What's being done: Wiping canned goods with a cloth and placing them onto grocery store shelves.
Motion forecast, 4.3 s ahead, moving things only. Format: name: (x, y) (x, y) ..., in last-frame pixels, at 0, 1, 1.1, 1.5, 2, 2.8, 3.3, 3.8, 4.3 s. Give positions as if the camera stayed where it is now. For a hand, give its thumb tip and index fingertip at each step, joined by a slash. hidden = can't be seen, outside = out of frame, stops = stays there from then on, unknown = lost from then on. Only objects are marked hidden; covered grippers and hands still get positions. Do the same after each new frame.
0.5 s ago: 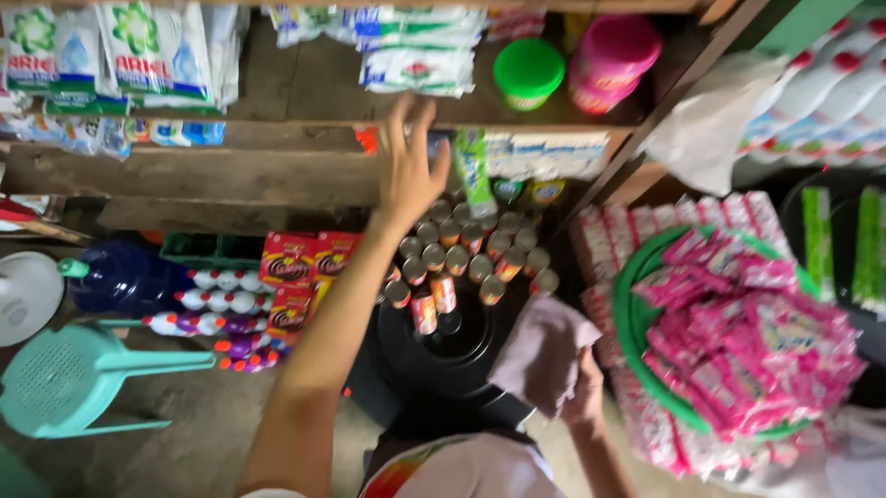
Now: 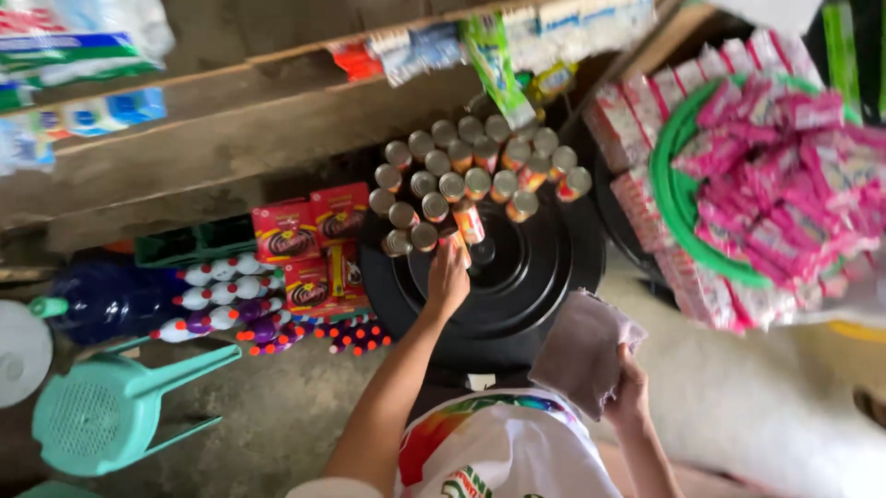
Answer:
pale lilac cloth: (584, 351) (598, 364) (589, 337) (545, 287) (466, 318) (346, 464) outside outside outside
red and orange labelled can: (455, 248) (456, 277) (454, 278) (428, 321) (403, 402) outside hidden hidden hidden
left hand: (464, 270)/(461, 250) (459, 275)/(431, 250) (449, 276)/(431, 257) (404, 308)/(423, 292) (374, 390)/(392, 356) outside/(331, 482) outside/(333, 483) outside/(339, 483) (363, 493)/(354, 458)
right hand: (627, 349)/(603, 335) (633, 361)/(616, 347) (625, 334)/(607, 321) (573, 275)/(556, 263) (478, 321)/(461, 298) (372, 489)/(342, 468) outside outside outside

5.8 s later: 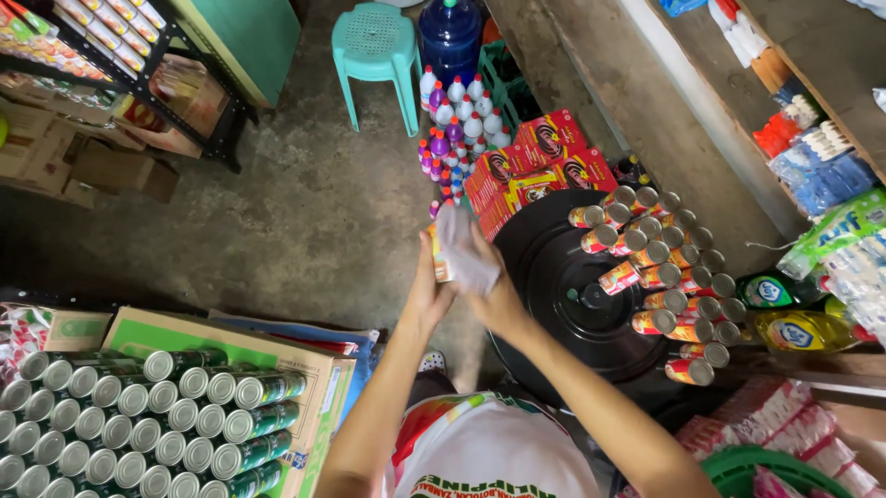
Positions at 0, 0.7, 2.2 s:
pale lilac cloth: (467, 249) (465, 258) (463, 276)
left hand: (420, 237)/(456, 228) (463, 275)/(457, 249) (428, 250)/(461, 247)

